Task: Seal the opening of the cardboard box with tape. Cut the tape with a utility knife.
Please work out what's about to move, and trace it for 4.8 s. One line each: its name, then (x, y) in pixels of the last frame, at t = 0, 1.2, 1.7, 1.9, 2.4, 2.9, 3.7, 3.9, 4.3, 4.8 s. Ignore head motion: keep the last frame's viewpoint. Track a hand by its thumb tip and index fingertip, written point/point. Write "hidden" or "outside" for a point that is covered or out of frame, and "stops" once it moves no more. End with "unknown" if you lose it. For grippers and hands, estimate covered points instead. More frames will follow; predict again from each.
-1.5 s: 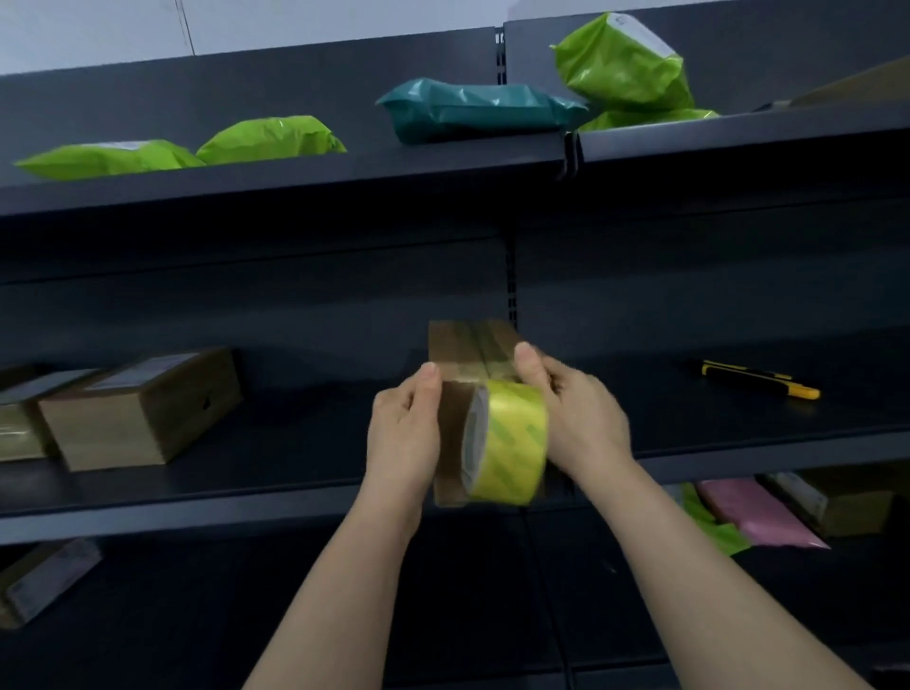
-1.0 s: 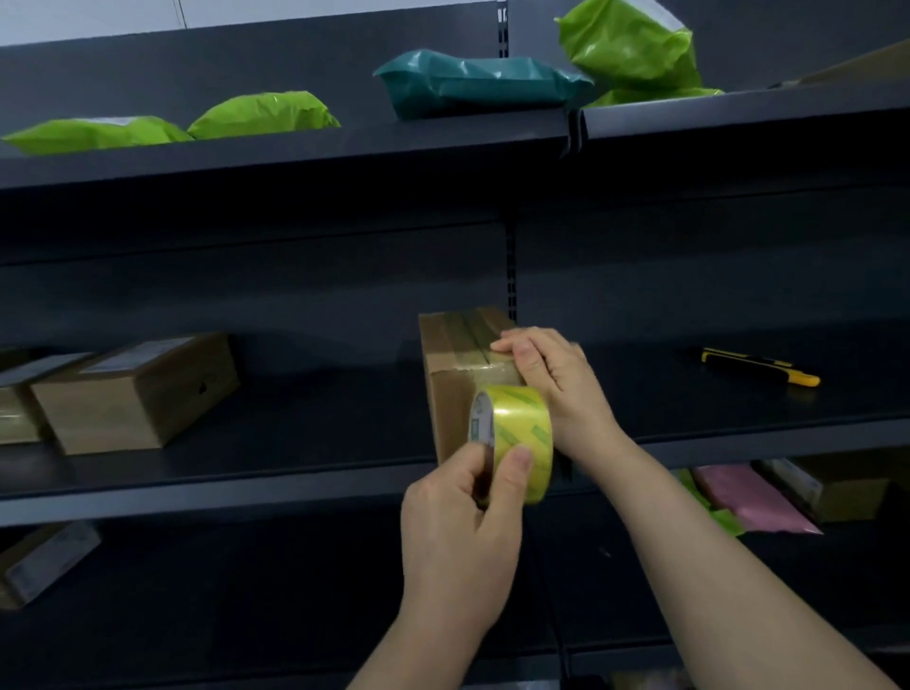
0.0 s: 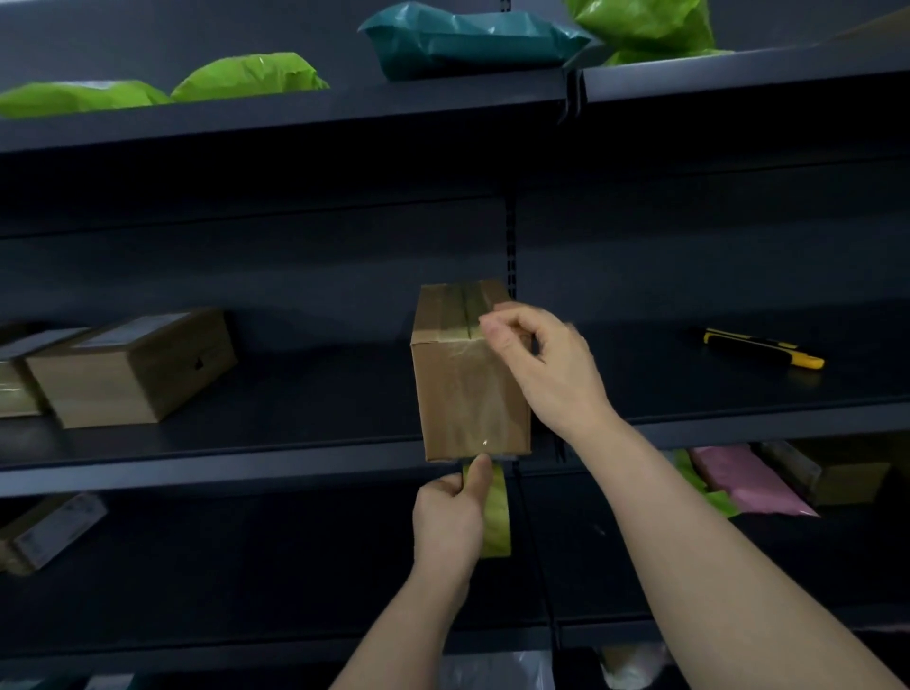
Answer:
yellow and black utility knife: (765, 347) (794, 340) (805, 372) (818, 380) (716, 501) (577, 436) (561, 435) (553, 439) (591, 411) (708, 372)
left hand: (485, 452)/(480, 500) (596, 398)/(595, 422) (642, 386)/(645, 409) (570, 405)/(565, 416) (470, 456)/(459, 467) (475, 462)/(479, 461) (483, 457)/(485, 467) stops
right hand: (483, 323)/(482, 317) (734, 359)/(748, 337) (750, 385)/(753, 370) (729, 411)/(718, 381) (598, 464)/(584, 461) (535, 435)/(524, 427) (539, 430)/(529, 422) (536, 429)/(529, 427) (576, 413)/(557, 404) (613, 369)/(613, 322)

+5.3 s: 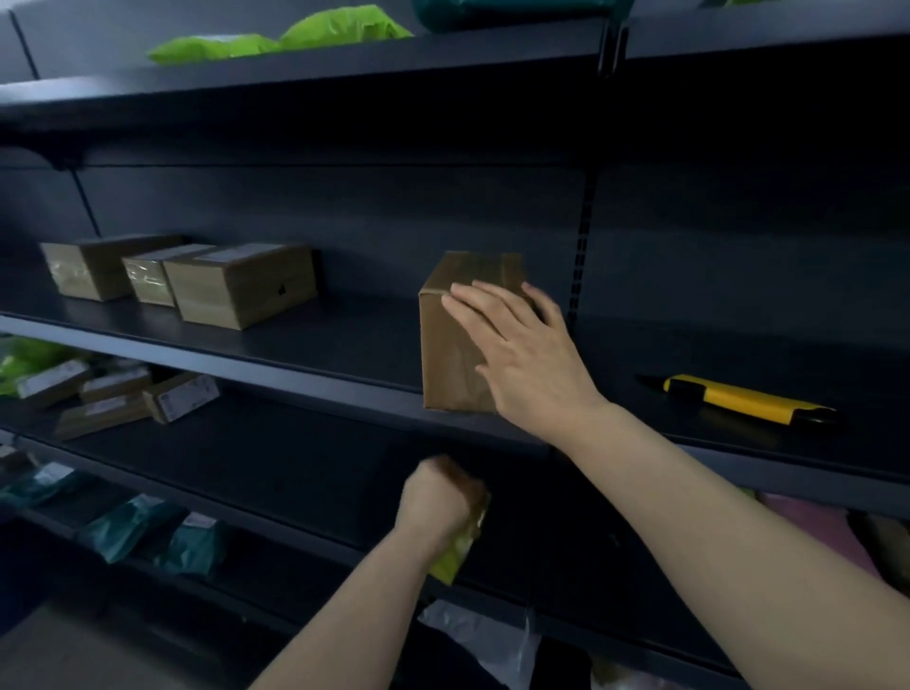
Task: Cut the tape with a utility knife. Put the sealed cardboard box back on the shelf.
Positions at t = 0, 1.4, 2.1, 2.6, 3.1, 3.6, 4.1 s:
cardboard box with shipping label: (466, 334) (487, 283) (506, 323) (506, 323) (506, 323) (506, 323) (513, 329)
yellow roll of packing tape: (461, 541) (379, 365) (442, 394) (736, 410) (821, 411) (894, 412) (871, 401)
left hand: (481, 484)/(469, 497) (374, 311)/(375, 316) (447, 321)/(453, 340) (801, 359)/(750, 334) outside outside/(908, 329) (536, 289)/(562, 264)
right hand: (493, 372)/(455, 297) (444, 313)/(573, 236) (454, 344)/(456, 344) outside outside outside (617, 316)/(623, 288)

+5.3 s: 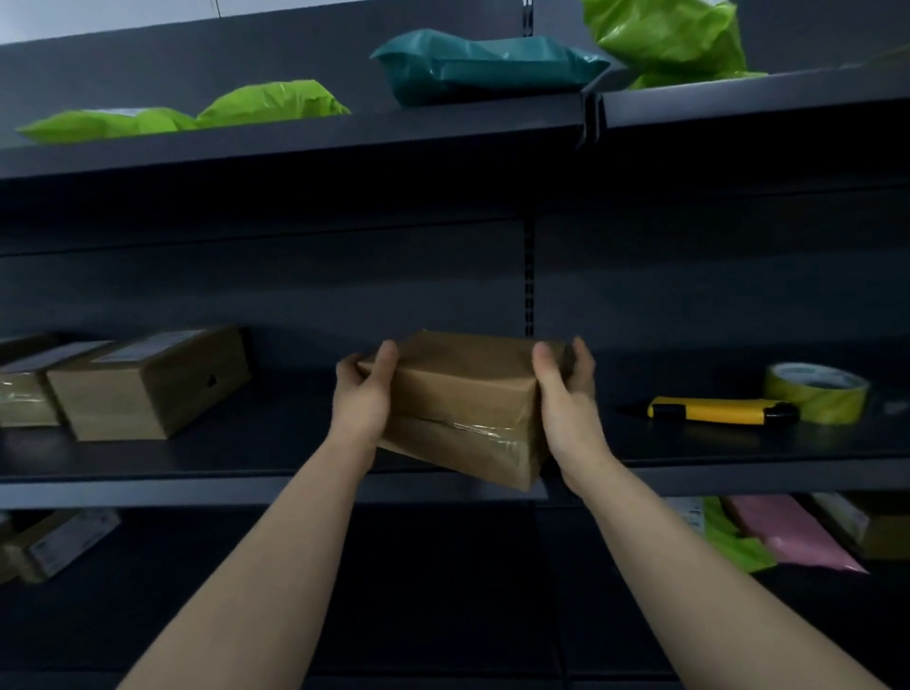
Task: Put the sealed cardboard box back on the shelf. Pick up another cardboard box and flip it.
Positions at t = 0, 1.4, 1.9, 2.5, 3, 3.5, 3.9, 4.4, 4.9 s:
cardboard box with shipping label: (462, 405) (467, 404) (481, 400) (513, 371) stops
cardboard box with label and black mark: (148, 383) (148, 383) (148, 383) (148, 383) (148, 383) (156, 378) (221, 382) (271, 373) (273, 371)
left hand: (389, 339)/(371, 350) (390, 345)/(339, 342) (398, 364)/(432, 387) (393, 346)/(409, 343) (111, 398)/(94, 397) (70, 363)/(115, 377) (167, 384)/(178, 374) (217, 359)/(216, 354) (205, 324)/(241, 346)
right hand: (539, 344)/(565, 337) (555, 352)/(569, 375) (561, 350)/(554, 367) (476, 346)/(453, 294) (249, 409)/(238, 387) (170, 380)/(217, 342) (203, 356)/(303, 342) (258, 401)/(301, 349) (295, 386)/(323, 359)

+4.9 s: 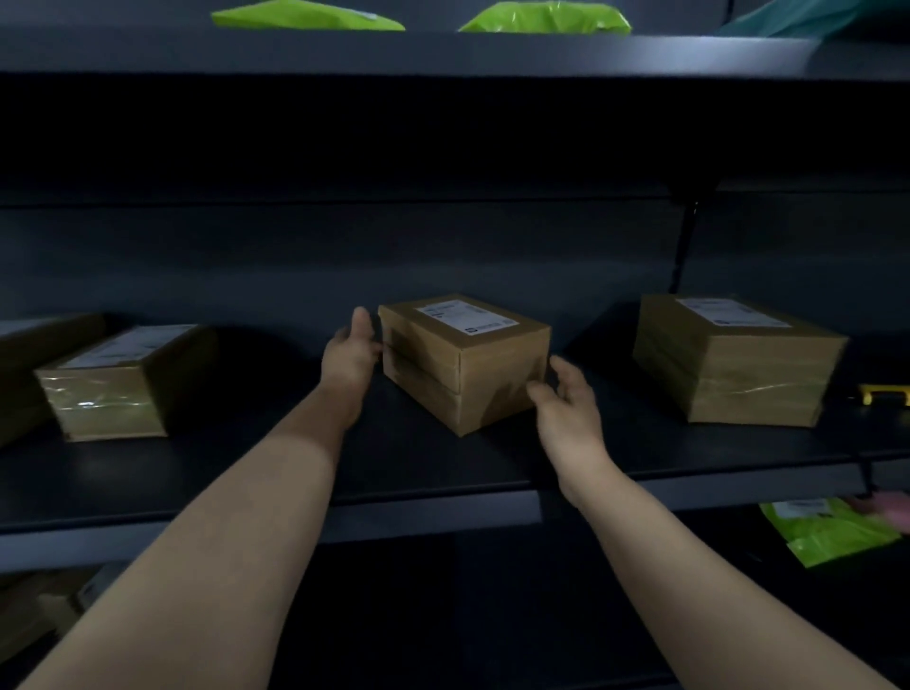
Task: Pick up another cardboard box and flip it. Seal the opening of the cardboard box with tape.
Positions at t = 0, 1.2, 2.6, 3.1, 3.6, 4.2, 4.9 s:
cardboard box with label and black mark: (464, 361) (521, 338) (522, 359) (500, 381) stops
left hand: (359, 304)/(377, 332) (431, 285)/(451, 300) (433, 352)/(474, 350) (467, 365)/(454, 338) (806, 373)/(846, 384) outside outside
right hand: (526, 380)/(541, 348) (658, 307)/(637, 302) (667, 342)/(656, 321) (679, 351)/(658, 332) outside outside outside

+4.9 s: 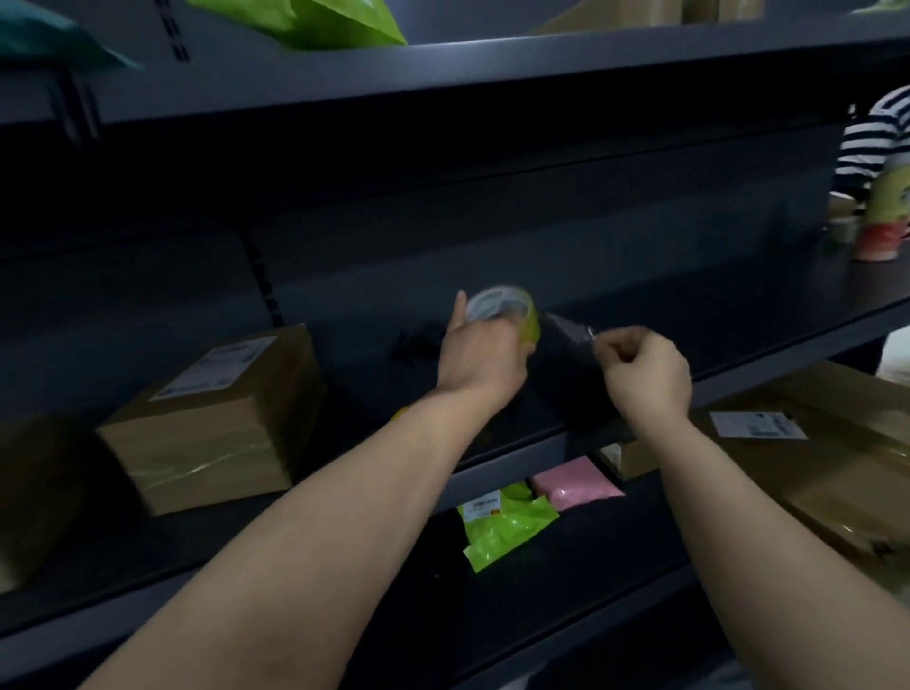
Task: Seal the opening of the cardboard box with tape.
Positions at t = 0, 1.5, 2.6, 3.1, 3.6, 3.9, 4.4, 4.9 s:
yellow roll of packing tape: (502, 316) outside hidden hidden hidden hidden outside outside
cardboard box with label and black mark: (36, 491) (36, 491) (36, 491) (36, 491) (36, 491) (36, 491) outside outside
left hand: (520, 334)/(514, 312) outside outside outside outside outside outside outside
right hand: (603, 341)/(595, 341) outside (36, 492)/(52, 495) (41, 488)/(34, 502) (11, 488)/(35, 487) (3, 495)/(74, 455) outside outside

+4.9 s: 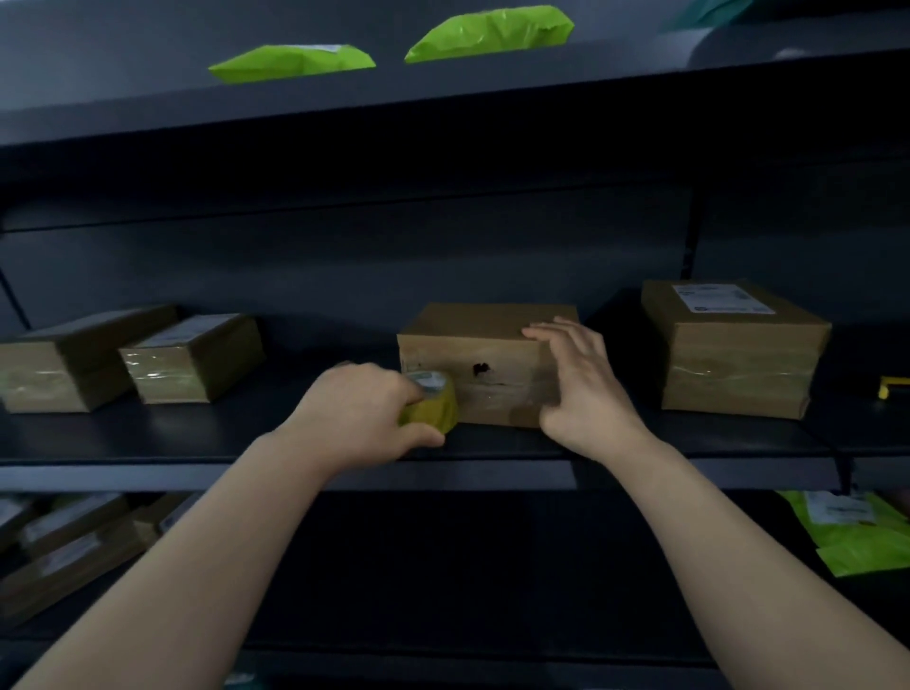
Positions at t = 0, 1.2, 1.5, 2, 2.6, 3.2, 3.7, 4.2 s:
yellow roll of packing tape: (427, 403) (384, 364) (387, 367) (327, 377) (352, 396) (394, 399) (469, 423) (487, 533)
cardboard box with label and black mark: (488, 363) (485, 366) (493, 364) (500, 411) (500, 402) (494, 398) (480, 361) (483, 385)
left hand: (447, 427)/(418, 404) (419, 375)/(375, 360) (421, 375)/(393, 364) (414, 305)/(358, 338) (424, 328)/(399, 335) (435, 321)/(414, 314) (490, 406)/(499, 416) (491, 481)/(507, 504)
right hand: (543, 399)/(527, 324) (511, 376)/(522, 330) (515, 371)/(592, 315) (523, 284)/(574, 306) (478, 321)/(454, 317) (467, 333)/(449, 320) (488, 321)/(462, 324) (487, 327)/(461, 326)

